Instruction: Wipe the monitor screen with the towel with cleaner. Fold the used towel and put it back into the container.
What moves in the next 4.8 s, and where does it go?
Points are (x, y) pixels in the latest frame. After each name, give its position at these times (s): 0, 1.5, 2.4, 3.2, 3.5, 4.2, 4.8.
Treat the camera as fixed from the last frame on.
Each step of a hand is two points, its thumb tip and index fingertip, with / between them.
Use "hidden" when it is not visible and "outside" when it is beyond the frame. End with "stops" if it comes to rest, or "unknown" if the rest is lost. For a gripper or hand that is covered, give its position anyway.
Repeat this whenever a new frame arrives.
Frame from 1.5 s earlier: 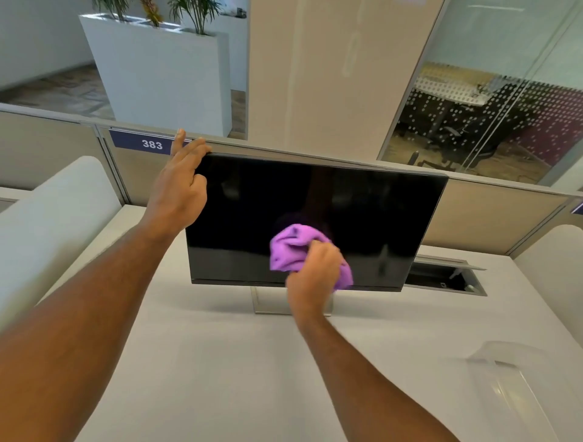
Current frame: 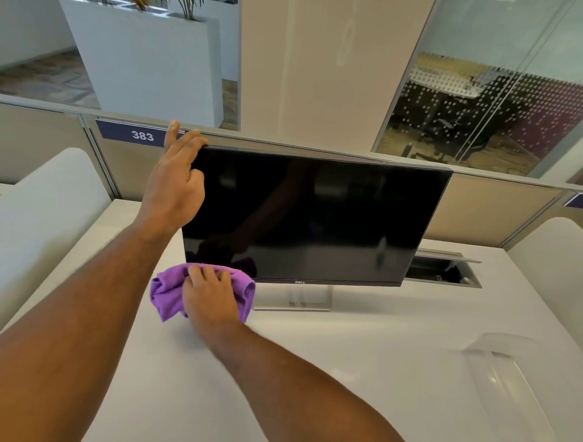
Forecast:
purple towel: (200, 292) (387, 311) (332, 373) outside (372, 434) (531, 371) (518, 375)
left hand: (191, 167)/(204, 138) (196, 172)/(197, 132) (294, 351)/(286, 337) (301, 430)/(298, 422) (331, 422)/(332, 397) (499, 363)/(498, 346) (518, 383)/(510, 367)
right hand: (197, 304)/(194, 279) (391, 310)/(393, 299) (341, 390)/(338, 361) outside/(373, 441) outside/(424, 410) outside/(581, 367) (532, 387)/(540, 367)

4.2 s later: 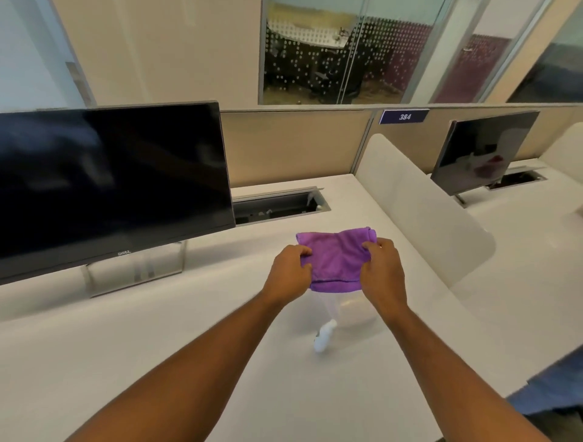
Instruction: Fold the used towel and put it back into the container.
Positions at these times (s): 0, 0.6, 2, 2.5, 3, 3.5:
purple towel: (336, 260) (341, 267) (346, 271) stops
small white spray bottle: (324, 336) (324, 336) (350, 316) (361, 302) (361, 304) hidden
left hand: (308, 262)/(310, 249) (333, 273)/(331, 263) (310, 316)/(341, 287) (309, 316)/(342, 288) (311, 317)/(342, 288) (299, 308)/(316, 279)
right hand: (370, 252)/(366, 244) (352, 273)/(356, 256) (358, 308)/(361, 299) (372, 287)/(372, 282) (371, 293)/(371, 290) (341, 290)/(356, 270)

